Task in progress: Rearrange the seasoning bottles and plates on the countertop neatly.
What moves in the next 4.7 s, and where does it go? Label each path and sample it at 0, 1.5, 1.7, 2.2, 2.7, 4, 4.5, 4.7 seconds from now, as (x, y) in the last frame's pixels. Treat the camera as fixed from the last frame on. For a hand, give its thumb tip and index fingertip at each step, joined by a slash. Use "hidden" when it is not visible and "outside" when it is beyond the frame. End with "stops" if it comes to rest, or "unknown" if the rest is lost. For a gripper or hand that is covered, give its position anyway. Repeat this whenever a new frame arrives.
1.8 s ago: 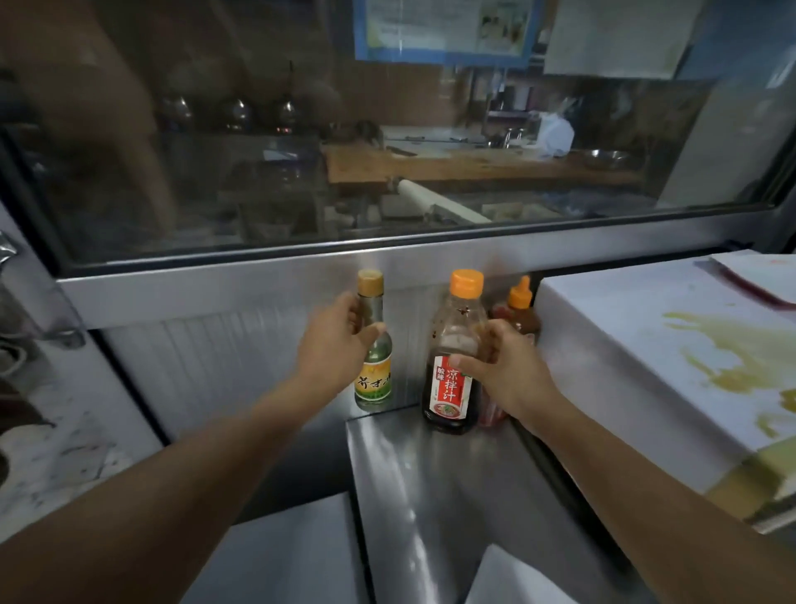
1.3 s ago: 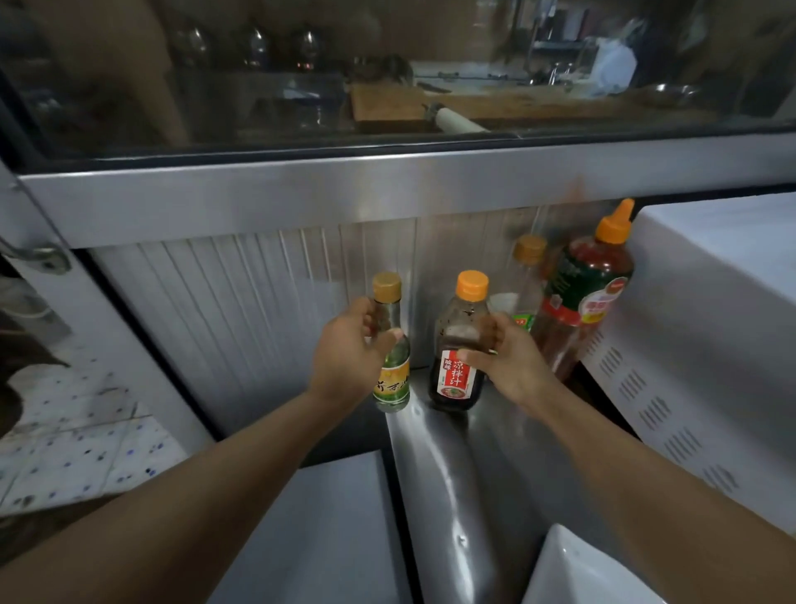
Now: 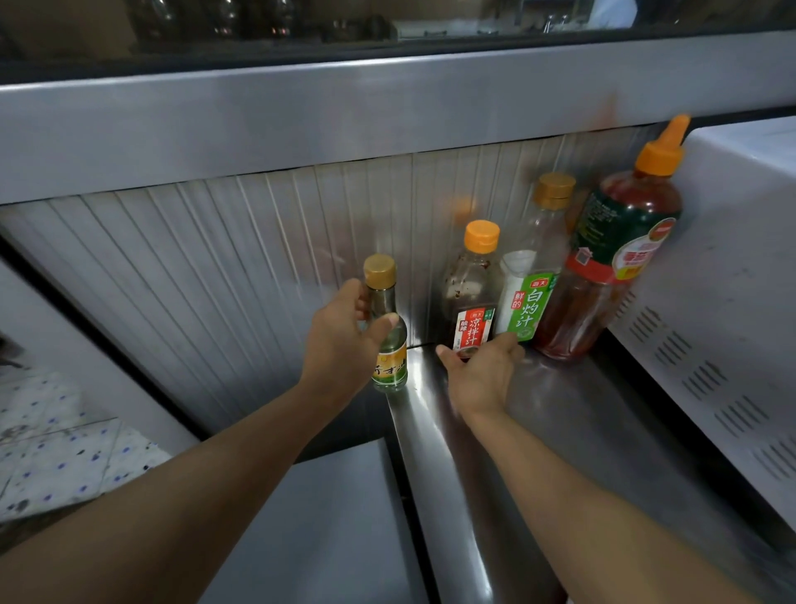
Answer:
small green glass bottle with gold cap: (387, 329) (415, 309) stops
white rectangular plate with red underside: outside outside outside outside outside (485, 451) (493, 451) (489, 435)
left hand: (392, 313)/(379, 303) (425, 357)/(400, 332) (433, 373)/(400, 342) (522, 528)/(481, 454) outside (403, 411)/(408, 406) (439, 458)/(416, 411) (476, 511)/(438, 440)
right hand: (442, 348)/(494, 337) (505, 395)/(532, 348) (523, 410)/(550, 359) (650, 535)/(682, 470) outside/(694, 557) (600, 452)/(589, 426) (615, 492)/(599, 421) (646, 535)/(623, 426)

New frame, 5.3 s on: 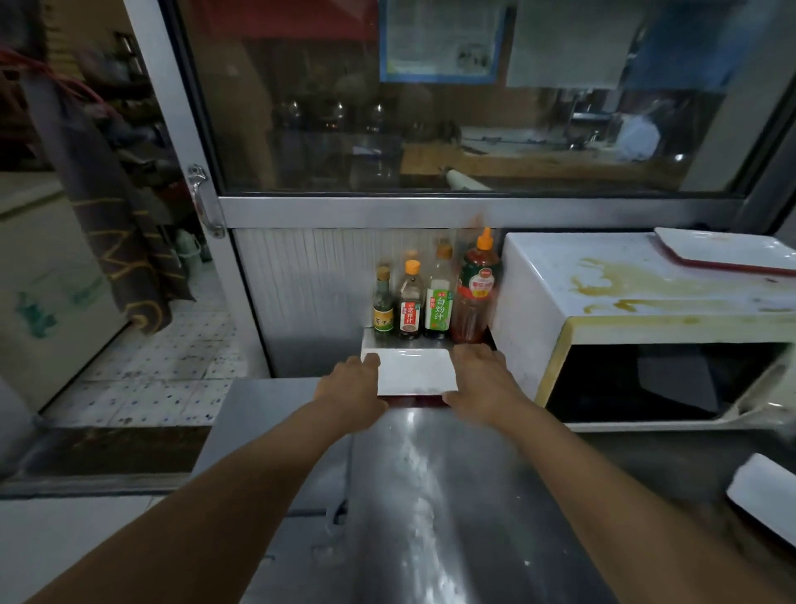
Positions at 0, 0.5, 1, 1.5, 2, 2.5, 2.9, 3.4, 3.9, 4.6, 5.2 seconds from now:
white rectangular plate with red underside: (766, 496) (766, 496) (766, 496) outside (785, 534) outside outside outside (766, 260) (687, 257) (687, 262)
white rectangular plate with red underside: (726, 250) (726, 250) (726, 250) (726, 250) (726, 250) (726, 250) (726, 250) (726, 250) (726, 250) (726, 250) (716, 279)
left hand: (388, 405)/(377, 364) (536, 507)/(511, 437) (794, 544)/(752, 483) (795, 511)/(761, 462) (727, 481)/(716, 459) (744, 463)/(735, 448) outside/(791, 401) (795, 315)/(785, 306) (719, 242)/(718, 239) (660, 242)/(653, 240) (659, 246)/(667, 254)
right hand: (445, 394)/(454, 358) (658, 519)/(685, 454) outside outside outside outside outside outside outside (790, 249)/(773, 246) (779, 254)/(771, 253)

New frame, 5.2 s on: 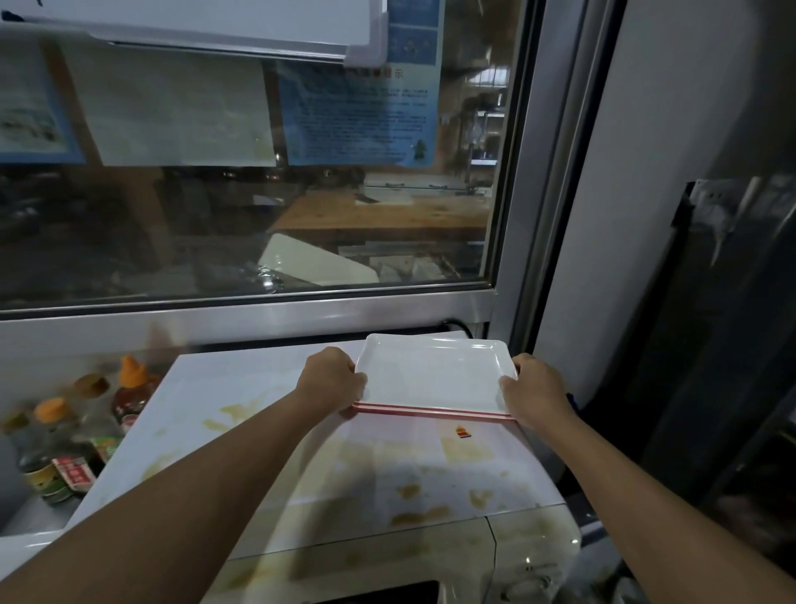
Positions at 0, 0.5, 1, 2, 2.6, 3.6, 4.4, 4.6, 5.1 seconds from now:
white rectangular plate with red underside: (22, 550) (22, 550) (22, 550) (22, 550) (22, 550) (22, 550) outside outside hidden
white rectangular plate with red underside: (437, 375) (380, 362) (105, 419) outside outside (33, 563) (41, 543) (32, 544) (19, 551)
white rectangular plate with red underside: (435, 416) (376, 412) (17, 535) outside outside outside outside outside hidden
left hand: (355, 375)/(356, 391) (282, 381)/(285, 394) outside outside outside outside outside outside outside
right hand: (510, 376)/(507, 372) (462, 353)/(457, 354) (226, 390)/(224, 397) outside (76, 548)/(94, 524) (104, 554)/(122, 533) (107, 535)/(133, 509) (89, 547)/(128, 511) outside

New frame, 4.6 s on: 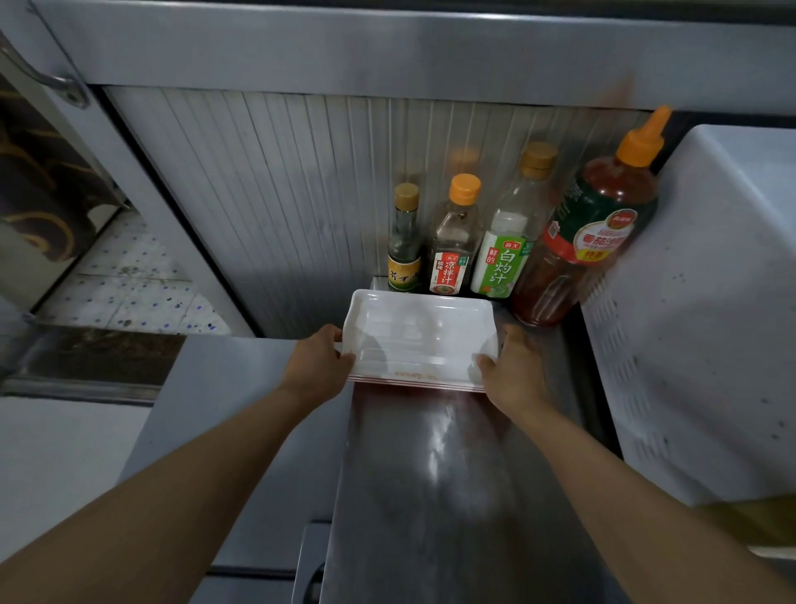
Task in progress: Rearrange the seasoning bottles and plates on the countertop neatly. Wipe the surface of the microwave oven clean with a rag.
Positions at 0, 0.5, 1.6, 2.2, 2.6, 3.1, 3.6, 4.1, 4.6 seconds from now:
left hand: (350, 350)/(342, 336) (355, 368)/(355, 300) outside outside outside outside outside unknown
right hand: (480, 354)/(503, 325) (479, 397)/(495, 328) unknown

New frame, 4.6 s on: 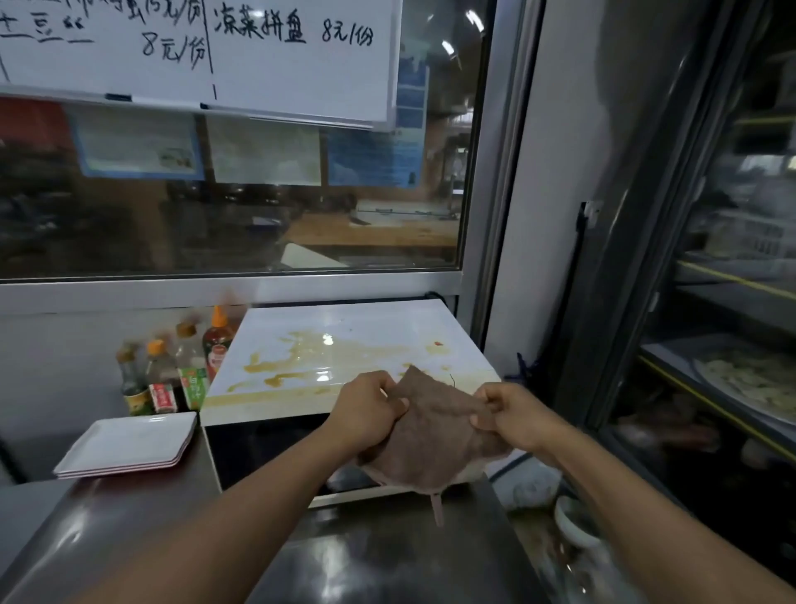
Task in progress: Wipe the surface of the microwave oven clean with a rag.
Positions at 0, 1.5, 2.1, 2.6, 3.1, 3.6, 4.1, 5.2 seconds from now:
brown cloth rag: (432, 431) (381, 384) (344, 356) (332, 334) (281, 359) (258, 360) (286, 395) (411, 380)
left hand: (405, 393)/(399, 402) (320, 365)/(317, 345) (269, 365)/(265, 354) (261, 363)/(258, 346) (239, 381)/(230, 354) (207, 390)/(201, 367) (208, 395)/(208, 379) (328, 373)/(337, 362)
right hand: (468, 411)/(469, 409) (368, 370)/(359, 352) (337, 341)/(333, 327) (311, 326)/(311, 312) (261, 354)/(257, 333) (231, 362)/(221, 349) (278, 401)/(260, 368) (412, 371)/(405, 347)

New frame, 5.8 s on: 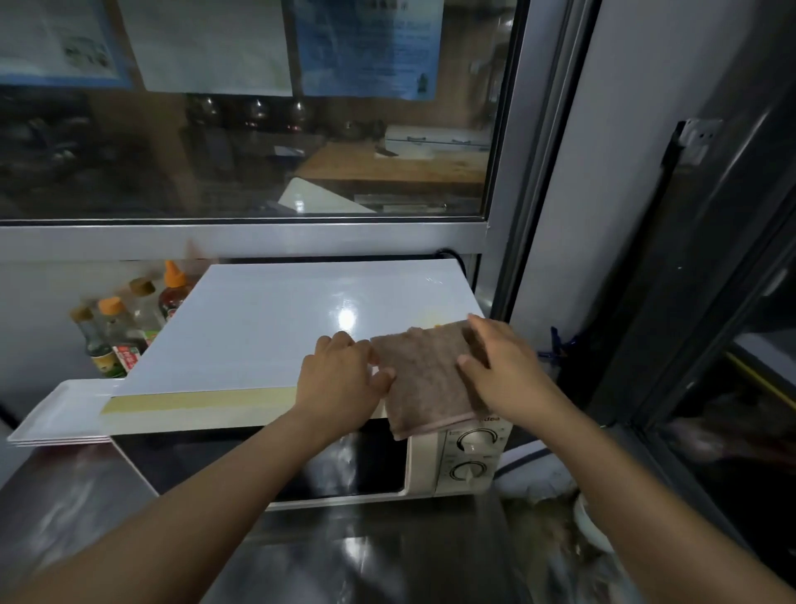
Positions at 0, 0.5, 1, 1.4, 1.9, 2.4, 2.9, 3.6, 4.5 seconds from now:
brown cloth rag: (429, 377) (439, 369) (421, 349) (458, 350) (457, 348) (449, 315) (440, 285) (426, 281) (275, 287)
left hand: (390, 364)/(372, 357) (392, 362)/(385, 361) (362, 337)/(370, 318) (419, 344)/(402, 330) (412, 323)/(413, 303) (381, 294)/(384, 281) (383, 296)/(384, 283) (310, 283)/(309, 269) (232, 302)/(234, 282)
right hand: (460, 351)/(471, 319) (483, 351)/(485, 356) (467, 348)/(466, 329) (509, 312)/(523, 300) (471, 301)/(486, 288) (453, 288)/(466, 287) (445, 269)/(456, 259) (416, 268)/(423, 251) (271, 276)/(272, 261)

